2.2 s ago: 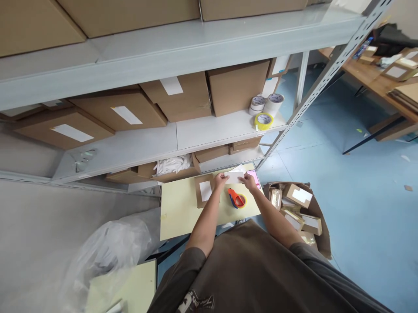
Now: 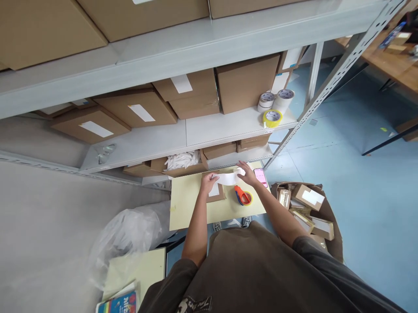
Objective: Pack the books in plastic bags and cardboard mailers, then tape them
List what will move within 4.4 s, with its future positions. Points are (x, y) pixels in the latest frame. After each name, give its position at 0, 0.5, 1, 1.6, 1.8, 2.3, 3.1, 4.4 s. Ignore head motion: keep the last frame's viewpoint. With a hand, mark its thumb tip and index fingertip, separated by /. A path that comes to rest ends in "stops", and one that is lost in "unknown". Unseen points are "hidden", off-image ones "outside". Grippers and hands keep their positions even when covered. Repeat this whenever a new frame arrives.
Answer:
white shipping label: (223, 179) (224, 181) (227, 186) (225, 187) (225, 187) (221, 191) (186, 191) (182, 191)
white shipping label: (238, 175) (237, 180) (240, 182) (240, 183) (239, 183) (240, 176) (243, 172) (243, 172)
left hand: (220, 176)/(218, 176) (218, 179)/(216, 169) (234, 180)/(231, 180) (231, 180)/(229, 181) (231, 180)/(229, 182) (225, 183)/(224, 183) (179, 190)/(181, 184) (185, 201)/(189, 196)
right hand: (238, 175)/(236, 167) (231, 178)/(232, 177) (235, 179)/(237, 179) (233, 180)/(235, 180) (232, 180)/(235, 181) (242, 178)/(238, 178) (188, 198)/(195, 197) (195, 203)/(199, 203)

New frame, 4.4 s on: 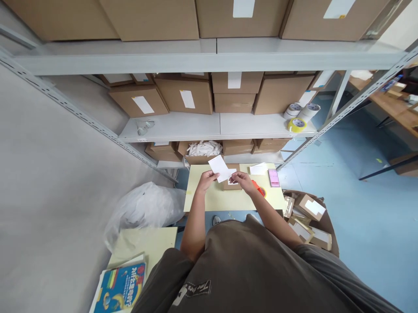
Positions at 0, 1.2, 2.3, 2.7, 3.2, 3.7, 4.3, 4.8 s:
white shipping label: (219, 166) (248, 173) (258, 173) (237, 162) (201, 164) (178, 171) (229, 167) (235, 174)
label backing paper: hidden hidden hidden (255, 167) (221, 161) (199, 148) hidden hidden
left hand: (221, 174)/(220, 173) (255, 172)/(255, 172) (260, 172)/(257, 173) (233, 158)/(231, 161) (196, 162)/(198, 165) (179, 173)/(182, 175) (225, 173)/(223, 172) (232, 180)/(232, 183)
right hand: (231, 176)/(232, 178) (257, 171)/(253, 175) (262, 173)/(263, 176) (263, 171)/(264, 174) (222, 162)/(225, 163) (197, 150)/(201, 152) (230, 170)/(232, 173) (237, 180)/(238, 178)

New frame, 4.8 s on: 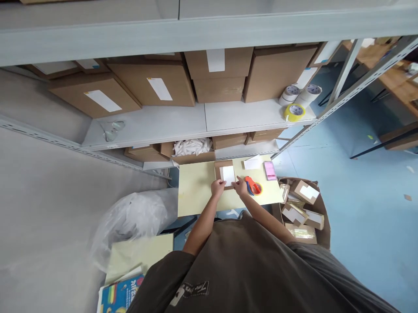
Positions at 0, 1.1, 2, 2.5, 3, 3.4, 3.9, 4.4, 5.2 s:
small cardboard mailer box: (225, 174) (225, 174) (206, 176) (235, 165) (321, 209) (365, 247) (352, 247) hidden hidden
left hand: (226, 181)/(226, 185) (228, 181)/(226, 172) (206, 188)/(200, 179) (230, 181)/(225, 167) (306, 215)/(306, 199) (351, 243)/(349, 227) (339, 215)/(337, 207) (285, 178)/(284, 170) (242, 178)/(243, 171)
right hand: (231, 181)/(232, 179) (235, 189)/(231, 183) (211, 189)/(212, 182) (235, 184)/(241, 175) unknown

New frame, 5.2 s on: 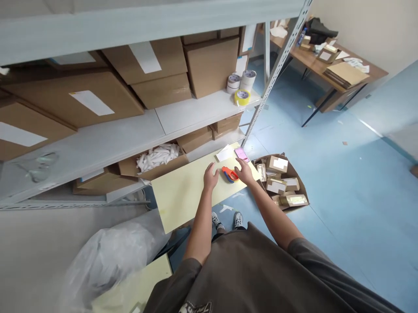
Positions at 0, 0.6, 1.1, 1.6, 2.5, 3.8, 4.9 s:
orange and blue tape dispenser: (229, 175) (230, 174) (229, 164) (225, 168) (211, 170) (213, 123) (213, 105)
left hand: (217, 169)/(216, 162) (224, 190)/(223, 184) (216, 175)/(216, 169) (202, 161)/(204, 158) (198, 161)/(199, 161) (189, 146)/(169, 137) (183, 188)/(180, 181)
right hand: (235, 167)/(234, 159) (230, 180)/(230, 177) (236, 172)/(233, 166) (233, 178)/(230, 172) (217, 177)/(216, 169) (218, 131)/(214, 123) (197, 160)/(192, 160)

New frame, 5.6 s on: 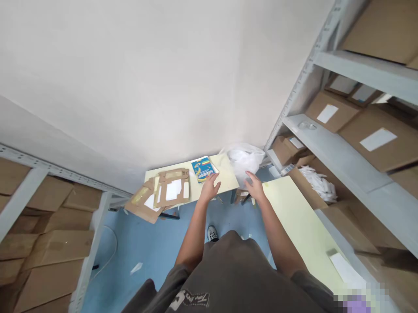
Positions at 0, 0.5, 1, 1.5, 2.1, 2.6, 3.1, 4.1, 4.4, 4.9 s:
blue picture books: (204, 169) (204, 169) (203, 170) (199, 174) (203, 174) (206, 178) (202, 175) (219, 157) (260, 172) (333, 217)
left hand: (219, 182)/(220, 173) (189, 180)/(183, 172) (200, 177)/(196, 178) (198, 181)/(194, 181) (200, 182)/(198, 181) (203, 185)/(200, 181) unknown
right hand: (245, 179)/(244, 172) (209, 169)/(208, 162) (210, 174)/(208, 169) (211, 174)/(211, 170) (213, 176)/(215, 172) (214, 177)/(214, 175) (211, 179)/(210, 174) (229, 169)/(232, 165) (267, 190)/(271, 184) (334, 244)/(339, 235)

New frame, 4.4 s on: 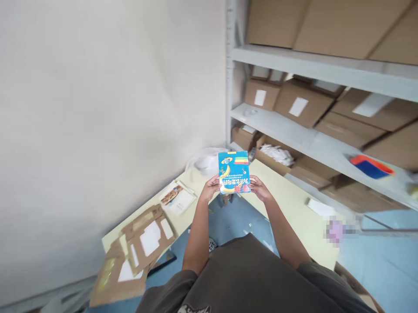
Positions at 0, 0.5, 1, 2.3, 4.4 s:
blue picture books: (234, 172) (299, 180) (303, 172) (315, 161) (257, 166)
left hand: (222, 186)/(220, 174) (280, 184)/(280, 173) (291, 177)/(292, 169) (312, 175)/(312, 163) unknown
right hand: (248, 186)/(248, 178) (311, 201)/(311, 191) (302, 188)/(306, 181) (303, 173)/(305, 167) (273, 172)/(273, 173)

